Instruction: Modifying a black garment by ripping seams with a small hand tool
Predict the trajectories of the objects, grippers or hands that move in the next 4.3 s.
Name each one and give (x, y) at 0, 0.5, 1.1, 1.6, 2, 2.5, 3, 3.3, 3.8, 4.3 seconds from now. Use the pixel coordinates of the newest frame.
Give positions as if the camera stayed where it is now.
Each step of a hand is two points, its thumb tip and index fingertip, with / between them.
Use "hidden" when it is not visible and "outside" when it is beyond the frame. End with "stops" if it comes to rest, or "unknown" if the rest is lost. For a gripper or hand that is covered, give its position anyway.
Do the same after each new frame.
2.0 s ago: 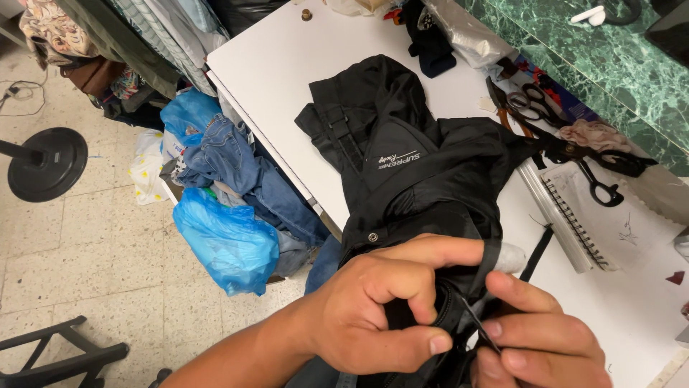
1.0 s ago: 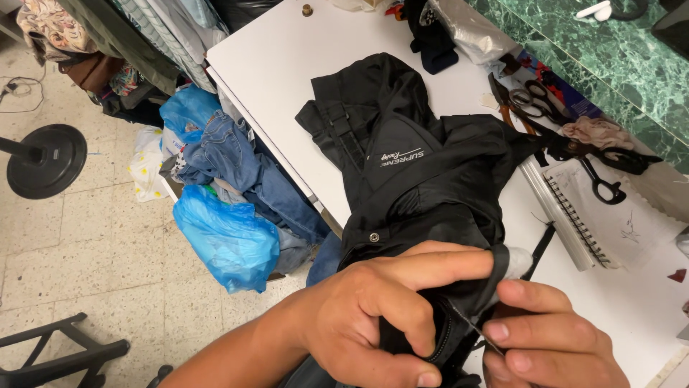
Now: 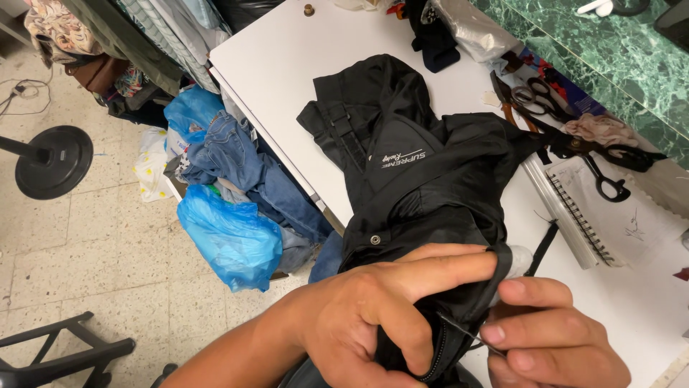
black jacket: (422, 207) (422, 205) (432, 190) (485, 186) (456, 205) (443, 194) (463, 194) (460, 191) (470, 203) (486, 166)
thin metal blade with red handle: (474, 337) (493, 341) (543, 241) (681, 275) (544, 297) (558, 295) (551, 313) (532, 303) (617, 303) (575, 287)
left hand: outside/(416, 376) (420, 379)/(411, 371) (400, 278)/(417, 263) (431, 30)/(466, 50) (431, 131)/(422, 106) (461, 265)/(440, 264) (447, 252)/(417, 260) (419, 261)/(394, 272) (491, 334)/(439, 324) (493, 256)/(459, 269)
right hand: (499, 351)/(517, 358) (521, 363)/(536, 367) (504, 268)/(535, 282) (626, 295)/(631, 309) (505, 272)/(527, 289) (503, 271)/(532, 281) (483, 310)/(529, 314) (472, 341)/(527, 342) (535, 268)/(578, 286) (540, 308)/(536, 282)

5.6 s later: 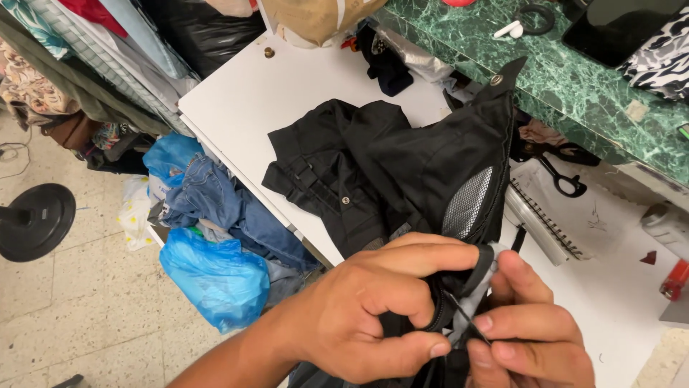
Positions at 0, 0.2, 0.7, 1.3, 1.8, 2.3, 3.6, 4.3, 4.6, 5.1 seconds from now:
black jacket: (409, 199) (409, 200) (401, 202) (394, 204) (396, 205) (398, 200) (389, 227) (400, 213) (400, 216) (399, 202)
thin metal blade with red handle: (470, 320) (480, 319) (458, 320) (471, 334) (442, 313) (451, 318) (459, 328) (534, 349) (501, 221) (434, 296)
left hand: (442, 347)/(415, 334) (435, 362)/(416, 346) (418, 362)/(403, 348) (405, 373)/(393, 355) (401, 369)/(392, 355) (385, 361)/(374, 346) (300, 295)/(322, 280) (366, 252)/(354, 259) (393, 268)/(387, 271) (382, 254)/(351, 277)
right hand: (485, 341)/(503, 353) (494, 346)/(515, 358) (470, 342)/(484, 355) (498, 355)/(517, 373) (452, 339)/(468, 349) (471, 339)/(491, 350) (417, 310)/(438, 325) (491, 370)/(496, 353) (444, 212)/(462, 200) (390, 312)/(408, 284)

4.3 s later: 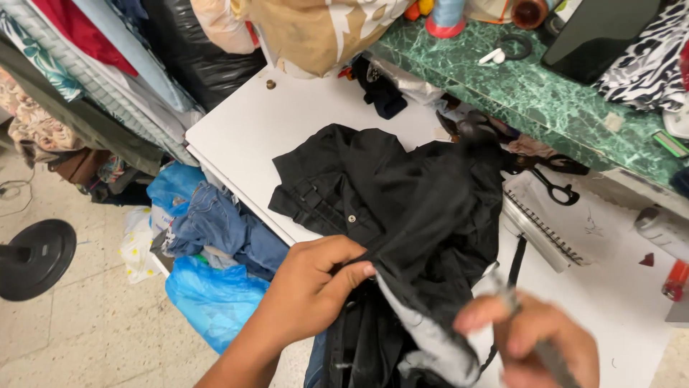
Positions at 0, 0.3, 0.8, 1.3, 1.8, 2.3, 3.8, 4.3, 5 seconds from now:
black jacket: (404, 226) (404, 229) (402, 217) (412, 208) (406, 233) (405, 228) (395, 223) (401, 226) (401, 230)
thin metal blade with red handle: (538, 345) (497, 228) (442, 303) (569, 301) (593, 298) (498, 290) (506, 357) (502, 365) (489, 352)
left hand: (374, 264)/(363, 272) (401, 277)/(395, 281) (389, 267)/(361, 289) (435, 281)/(408, 284) (443, 302)/(416, 316) (430, 290)/(418, 303) (435, 351)/(432, 354) (439, 357)/(437, 362) (431, 366)/(430, 376)
right hand: (501, 368)/(504, 352) (444, 224)/(460, 211) (401, 322)/(416, 293) (524, 260)/(528, 275) (534, 260)/(563, 251) (446, 271)/(447, 259) (507, 368)/outside (507, 381)/outside (500, 364)/(521, 380)

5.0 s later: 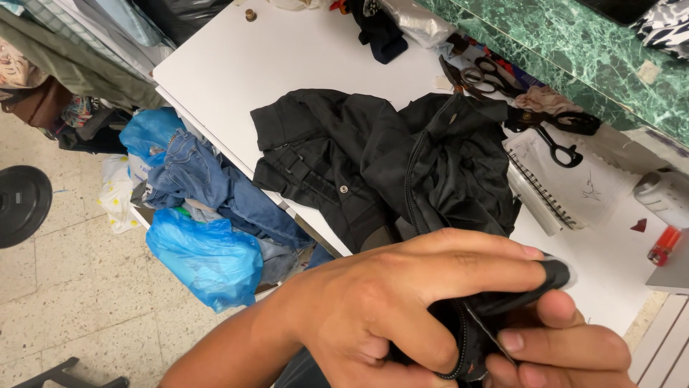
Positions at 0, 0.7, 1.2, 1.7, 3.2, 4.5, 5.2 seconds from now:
black jacket: (407, 203) (411, 204) (416, 207) (414, 206) (426, 190) (421, 174) (421, 183)
thin metal blade with red handle: (493, 336) (483, 331) (487, 336) (481, 340) (597, 289) (514, 358) (475, 289)
left hand: (441, 380)/(430, 372) (435, 384)/(426, 379) outside (424, 387)/(411, 381) (415, 277)/(395, 279) (468, 289)/(431, 287) (474, 307)/(437, 300)
right hand: (503, 349)/(527, 370) (496, 345)/(513, 360) (501, 342)/(520, 379) (512, 367)/(542, 379) (532, 242)/(571, 280) (547, 340)/(550, 370) (481, 321)/(508, 324)

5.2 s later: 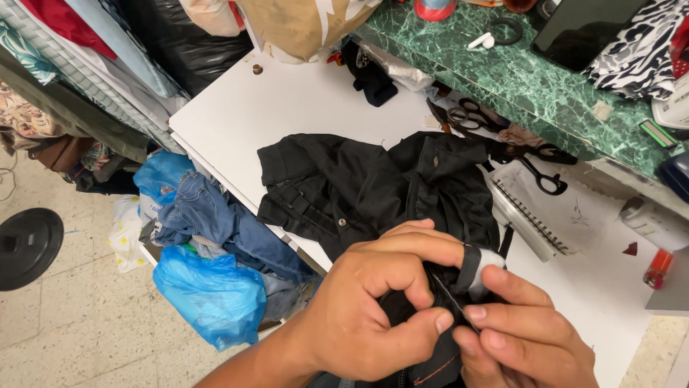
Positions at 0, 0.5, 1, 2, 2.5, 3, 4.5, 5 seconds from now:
black jacket: (398, 210) (405, 216) (408, 217) (395, 213) (391, 207) (387, 211) (380, 241) (401, 231)
thin metal blade with red handle: (458, 306) (485, 336) (488, 344) (463, 319) (452, 305) (463, 319) (457, 326) (544, 304)
left hand: (448, 318)/(417, 313) (454, 352)/(430, 342) (448, 373)/(424, 360) (428, 356)/(419, 349) (412, 350)/(416, 338) (405, 354)/(407, 344) (362, 293)/(349, 297) (373, 283)/(351, 280)
right hand: (466, 337)/(487, 337) (485, 352)/(516, 371) (489, 356)/(519, 374) (474, 337)/(493, 349) (465, 325)/(483, 334) (478, 339)/(493, 349) (405, 329)/(442, 333) (478, 271)/(520, 311)

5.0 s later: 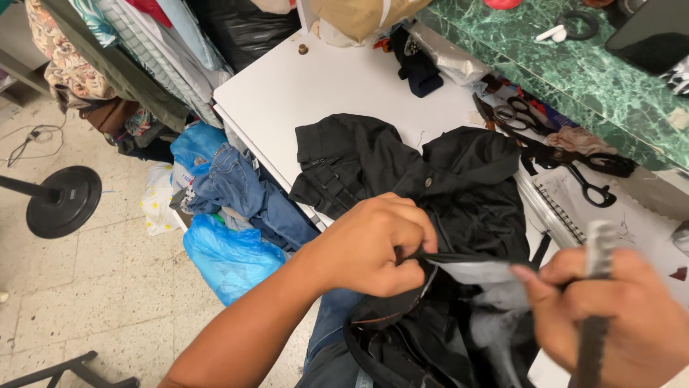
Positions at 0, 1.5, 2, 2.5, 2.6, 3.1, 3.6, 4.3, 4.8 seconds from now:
black jacket: (447, 221) (445, 200) (440, 205) (439, 211) (444, 211) (452, 219) (444, 218) (445, 214) (443, 204)
thin metal blade with red handle: (594, 313) (497, 292) (521, 309) (524, 335) (538, 348) (527, 350) outside (552, 333) (591, 330)
left hand: (413, 269)/(391, 263) (490, 292)/(456, 291) (490, 335)/(460, 321) (482, 355)/(459, 343) (483, 361)/(459, 348) (505, 373)/(475, 364) (466, 361)/(445, 345) (463, 301)/(436, 287) (469, 281)/(453, 289)
right hand: (524, 271)/(565, 317) (500, 315)/(519, 324) (524, 340)/(551, 346) (534, 361)/(555, 368) (550, 368)/(578, 382) (528, 378)/(564, 381) outside (485, 302)/(531, 315) (515, 320)/(562, 326)

